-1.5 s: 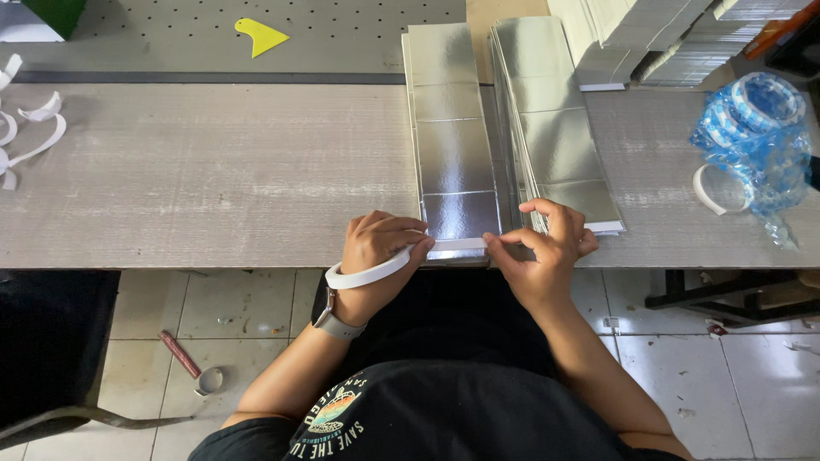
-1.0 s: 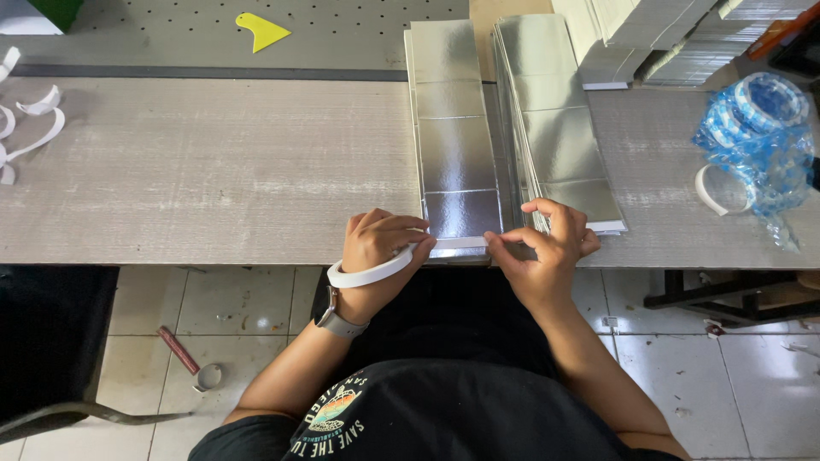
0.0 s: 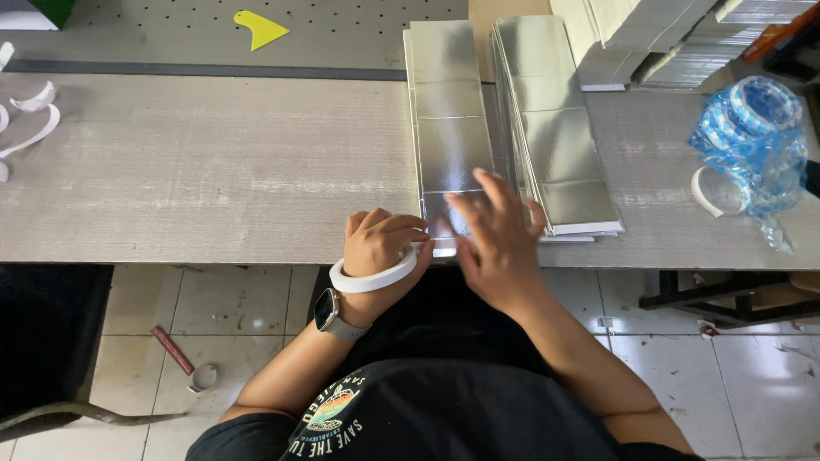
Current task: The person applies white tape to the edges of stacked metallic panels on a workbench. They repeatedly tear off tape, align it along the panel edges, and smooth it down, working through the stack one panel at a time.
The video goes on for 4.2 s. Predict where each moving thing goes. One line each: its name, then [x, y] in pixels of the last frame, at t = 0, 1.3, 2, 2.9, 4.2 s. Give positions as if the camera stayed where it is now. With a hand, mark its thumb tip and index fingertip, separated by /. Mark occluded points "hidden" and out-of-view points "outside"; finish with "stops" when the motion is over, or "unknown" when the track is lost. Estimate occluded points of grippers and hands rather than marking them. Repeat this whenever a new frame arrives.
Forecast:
white tape roll: [373, 270] [313, 295] [352, 296] [381, 273] [373, 279]
silver metallic panel: [454, 136] [454, 136] [544, 116] [556, 126] [556, 126]
left hand: [432, 243]/[426, 243] [379, 228]/[372, 239] [426, 253]/[414, 250] [451, 270]/[446, 241] [435, 248]/[430, 249]
right hand: [462, 237]/[452, 198] [436, 240]/[421, 191] [550, 205]/[541, 196] [496, 246]/[501, 254] [489, 243]/[505, 253]

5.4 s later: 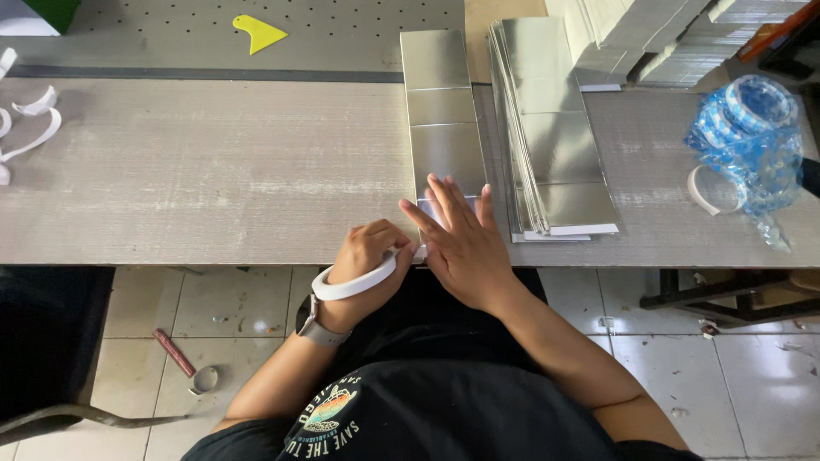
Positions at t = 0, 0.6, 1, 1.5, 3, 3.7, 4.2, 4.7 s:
white tape roll: [354, 278] [357, 297] [356, 297] [316, 288] [373, 271] [379, 265] [365, 276] [366, 277]
left hand: [413, 247]/[408, 251] [418, 255]/[407, 263] [417, 257]/[409, 265] [379, 238]/[373, 248] [435, 235]/[425, 228] [448, 264]/[443, 237] [430, 247]/[426, 246] [431, 250]/[425, 251]
right hand: [430, 244]/[400, 203] [425, 246]/[395, 205] [426, 247]/[402, 201] [425, 247]/[420, 200] [570, 219]/[543, 203] [497, 237]/[502, 250] [486, 239]/[501, 252] [484, 241]/[499, 253]

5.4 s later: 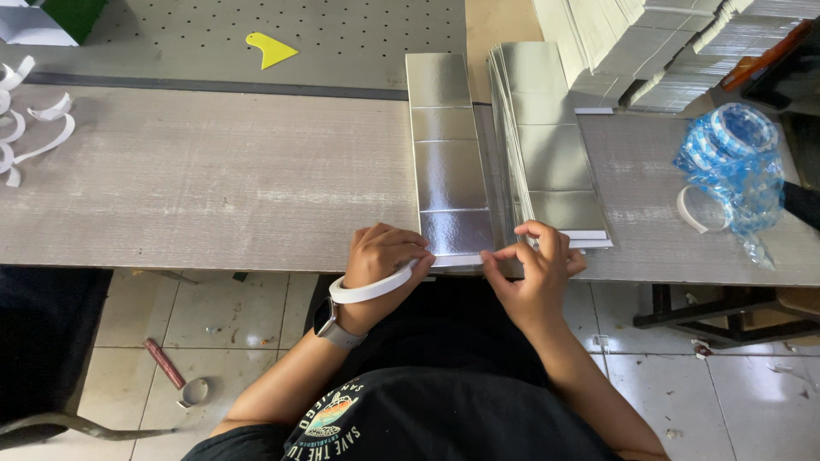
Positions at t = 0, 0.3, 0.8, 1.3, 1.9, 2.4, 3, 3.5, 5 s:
white tape roll: [372, 283] [373, 283] [364, 277] [355, 301] [365, 302] [376, 310] [382, 304] [403, 309] [366, 283]
silver metallic panel: [448, 158] [448, 158] [448, 158] [448, 158] [446, 159] [448, 160] [551, 136] [552, 143] [552, 143]
left hand: [433, 258]/[429, 258] [433, 257]/[427, 259] [428, 272]/[430, 259] [415, 264]/[407, 269] [440, 270]/[429, 258] [448, 286]/[443, 275] [447, 277]/[437, 267] [483, 295]/[477, 278] [430, 257]/[427, 257]
right hand: [483, 253]/[502, 264] [494, 251]/[520, 243] [434, 256]/[418, 211] [428, 254]/[408, 210] [432, 279]/[437, 221] [451, 276]/[451, 227] [575, 214]/[561, 218] [498, 271]/[497, 267] [484, 250]/[497, 261]

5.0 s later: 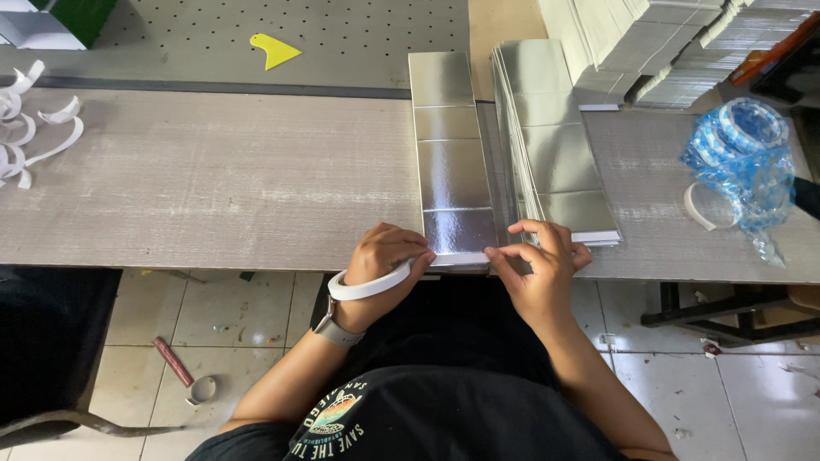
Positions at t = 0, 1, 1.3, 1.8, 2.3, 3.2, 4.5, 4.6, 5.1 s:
white tape roll: [369, 280] [372, 284] [372, 285] [367, 279] [367, 303] [368, 308] [385, 314] [384, 315] [374, 310]
silver metallic panel: [451, 156] [451, 156] [451, 156] [451, 156] [451, 156] [450, 157] [555, 120] [554, 141] [560, 140]
left hand: [433, 255]/[430, 255] [432, 256]/[427, 258] [432, 256]/[426, 258] [429, 266]/[428, 258] [423, 263]/[415, 267] [432, 273]/[425, 263] [454, 293]/[448, 282] [454, 292]/[448, 282] [439, 277]/[436, 266]
right hand: [487, 247]/[501, 258] [485, 254]/[503, 259] [495, 252]/[519, 240] [436, 256]/[420, 203] [432, 256]/[410, 207] [448, 278]/[443, 225] [574, 201]/[560, 202] [581, 221]/[558, 214] [445, 269]/[450, 227]

